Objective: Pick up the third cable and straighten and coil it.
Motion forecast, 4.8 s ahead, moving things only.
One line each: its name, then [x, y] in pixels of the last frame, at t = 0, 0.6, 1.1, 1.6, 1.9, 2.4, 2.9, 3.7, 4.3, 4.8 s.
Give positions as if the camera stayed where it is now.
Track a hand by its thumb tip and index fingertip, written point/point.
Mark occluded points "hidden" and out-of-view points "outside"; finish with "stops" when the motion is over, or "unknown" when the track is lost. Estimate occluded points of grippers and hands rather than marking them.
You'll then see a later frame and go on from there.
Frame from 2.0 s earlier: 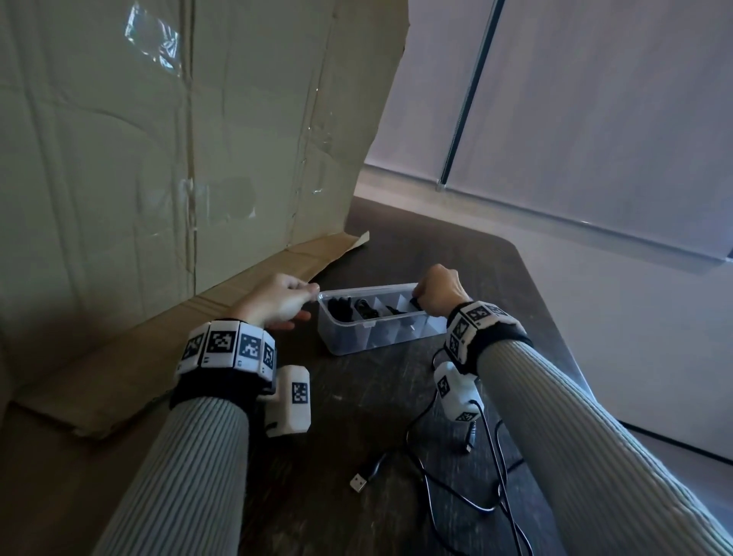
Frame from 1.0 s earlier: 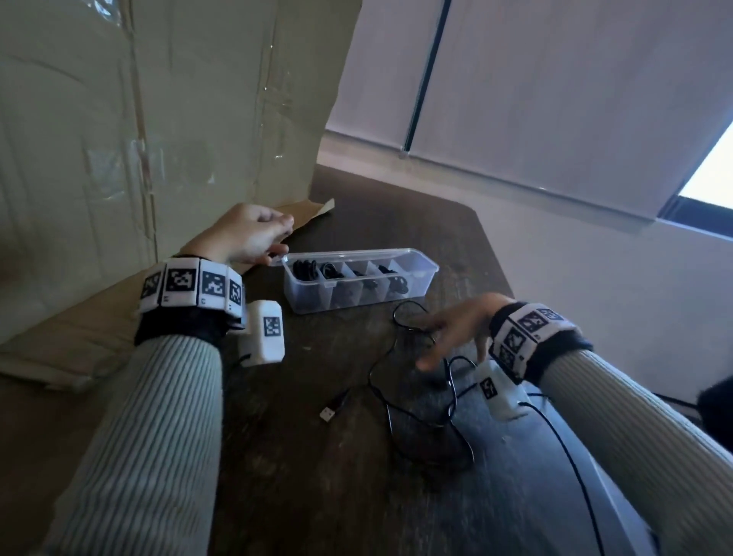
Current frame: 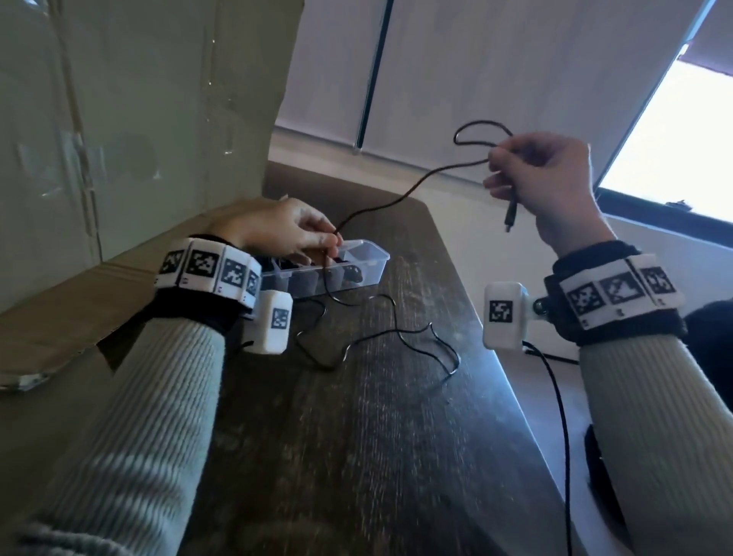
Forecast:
black USB cable: [395, 201] [397, 250] [437, 187] [437, 177] [416, 203] [474, 171] [421, 245] [484, 182] [406, 225] [436, 184]
left hand: [336, 242]/[341, 249] [382, 198]/[382, 194] [395, 221]/[395, 233] [360, 213]/[365, 227] [370, 206]/[373, 217] [371, 213]/[366, 233] [356, 206]/[341, 227] [348, 225]/[348, 242] [334, 160]/[341, 184] [377, 196]/[359, 229]
right hand: [493, 155]/[492, 153] [421, 196]/[413, 213] [494, 179]/[481, 185] [505, 216]/[492, 212] [443, 188]/[432, 200] [604, 143]/[576, 172] [496, 225]/[524, 224] [607, 171]/[590, 178] [548, 196]/[541, 195] [473, 172]/[468, 199]

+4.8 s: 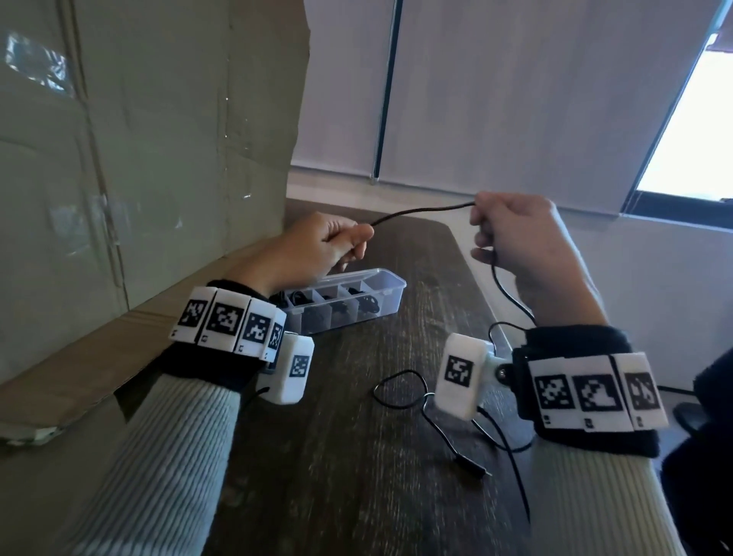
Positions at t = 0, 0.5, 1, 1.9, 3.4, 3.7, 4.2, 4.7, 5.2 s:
black USB cable: [429, 210] [363, 220] [360, 256] [349, 198] [333, 217] [343, 234] [357, 217] [326, 224] [369, 242]
left hand: [374, 227]/[358, 262] [301, 146]/[322, 165] [346, 186]/[374, 207] [308, 161]/[331, 187] [293, 162]/[317, 179] [341, 181]/[356, 185] [377, 186]/[377, 225] [298, 156]/[320, 183] [408, 232]/[391, 274]
right hand: [475, 192]/[470, 221] [393, 239]/[388, 263] [375, 245]/[384, 275] [385, 232]/[372, 226] [377, 248]/[365, 243] [381, 252]/[375, 276] [415, 206]/[420, 213] [340, 271]/[334, 291] [387, 228]/[380, 234]

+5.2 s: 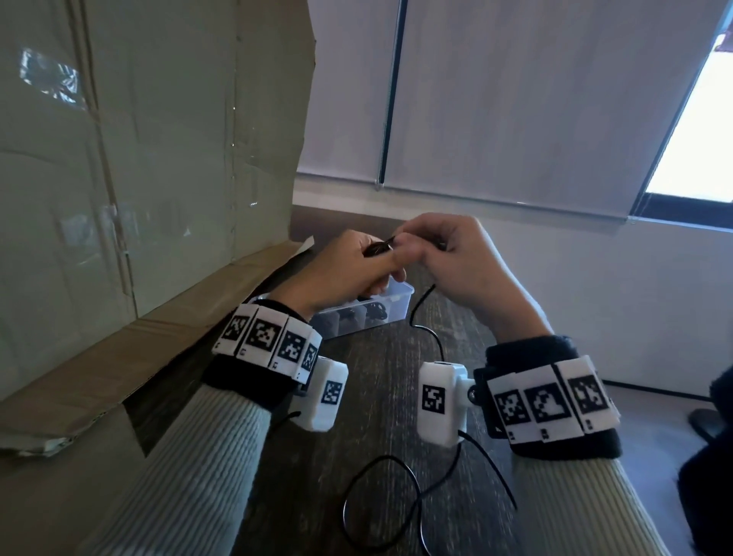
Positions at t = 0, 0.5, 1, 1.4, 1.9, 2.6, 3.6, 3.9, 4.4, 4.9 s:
black USB cable: [378, 249] [333, 231] [351, 230] [367, 238] [316, 219] [375, 239] [391, 286] [366, 256] [336, 227] [341, 233]
left hand: [417, 238]/[400, 281] [317, 175]/[353, 191] [339, 181]/[361, 248] [403, 245]/[394, 266] [302, 166]/[319, 184] [416, 246]/[407, 262] [397, 224]/[411, 305] [406, 254]/[403, 274] [328, 175]/[339, 200] [308, 172]/[356, 209]
right hand: [395, 235]/[388, 241] [391, 243]/[388, 254] [373, 271]/[365, 289] [420, 223]/[419, 222] [367, 276]/[355, 295] [432, 217]/[434, 224] [405, 268]/[395, 277] [439, 243]/[439, 249] [371, 266]/[353, 264] [376, 298]/[358, 308]

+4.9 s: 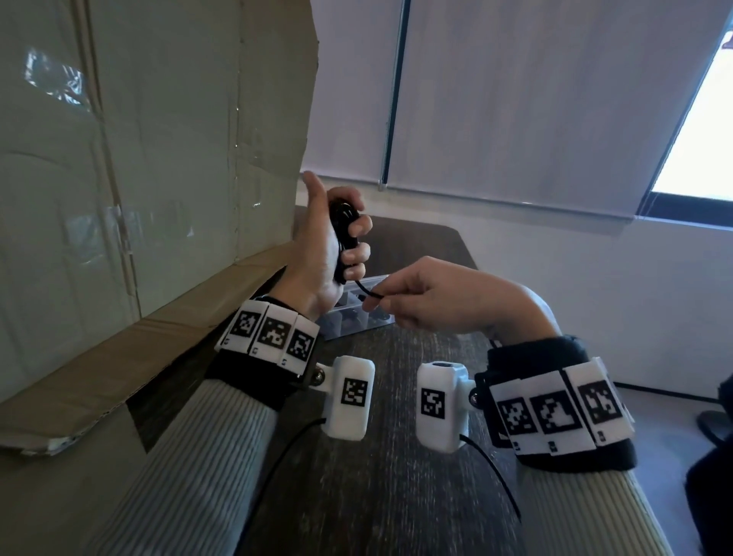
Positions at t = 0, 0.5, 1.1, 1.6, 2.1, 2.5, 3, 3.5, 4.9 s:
black USB cable: [344, 233] [381, 263] [386, 272] [391, 254] [387, 271] [361, 236] [369, 227] [377, 230] [391, 279]
left hand: [310, 172]/[359, 209] [367, 203]/[404, 267] [381, 203]/[405, 282] [375, 199]/[405, 277] [365, 233]/[367, 279] [334, 198]/[349, 249] [351, 192]/[357, 242] [380, 186]/[370, 251] [396, 288]/[387, 290]
right hand: [378, 298]/[361, 308] [373, 284]/[373, 240] [379, 258]/[373, 245] [388, 240]/[385, 233] [431, 258]/[427, 283] [376, 283]/[373, 294] [421, 240]/[397, 242] [406, 239]/[402, 216] [385, 279]/[382, 291]

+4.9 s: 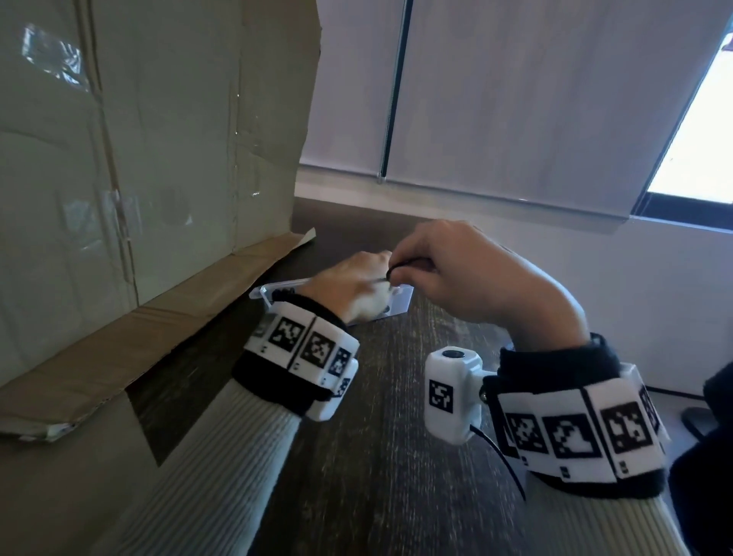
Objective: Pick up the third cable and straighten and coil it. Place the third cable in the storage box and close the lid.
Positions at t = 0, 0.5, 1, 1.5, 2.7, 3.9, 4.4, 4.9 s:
clear plastic storage box with lid: [355, 305] [355, 305] [355, 305] [355, 305] [355, 305] [331, 299] [335, 304] [341, 304]
black USB cable: [395, 271] [448, 224] [408, 196] [399, 217] [435, 204] [383, 270] [387, 287] [396, 300]
left hand: [399, 280]/[389, 282] [444, 234]/[430, 233] [404, 222]/[414, 224] [382, 237]/[372, 239] [398, 228]/[407, 221] [245, 278]/[244, 289] [265, 284]/[262, 293] [267, 285]/[263, 297]
right hand: [391, 270]/[387, 282] [453, 220]/[447, 220] [421, 234]/[404, 245] [412, 237]/[404, 255] [406, 198]/[414, 222] [389, 269]/[395, 269] [390, 295]/[401, 287] [391, 295]/[399, 298]

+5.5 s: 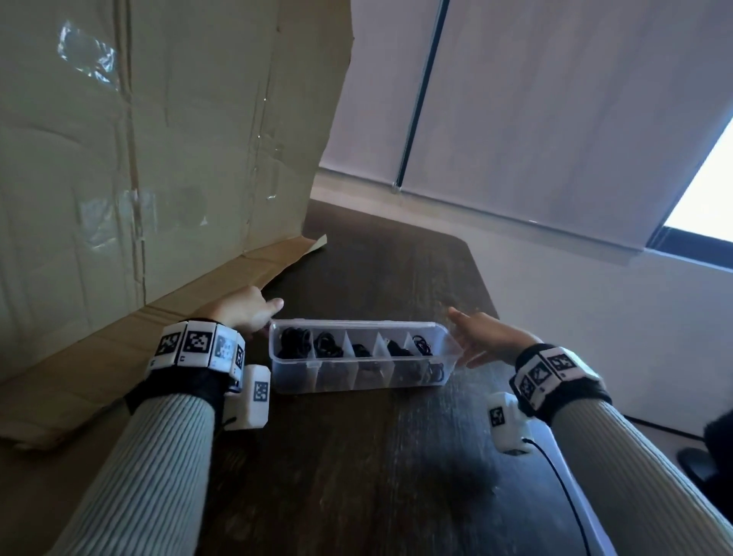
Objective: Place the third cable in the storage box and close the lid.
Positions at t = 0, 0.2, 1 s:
clear plastic storage box with lid: [364, 358] [379, 367] [400, 389]
left hand: [280, 301]/[268, 321] [296, 308]/[279, 329] [351, 377]/[334, 363]
right hand: [448, 305]/[448, 342] [456, 313]/[451, 341] [464, 396]/[454, 375]

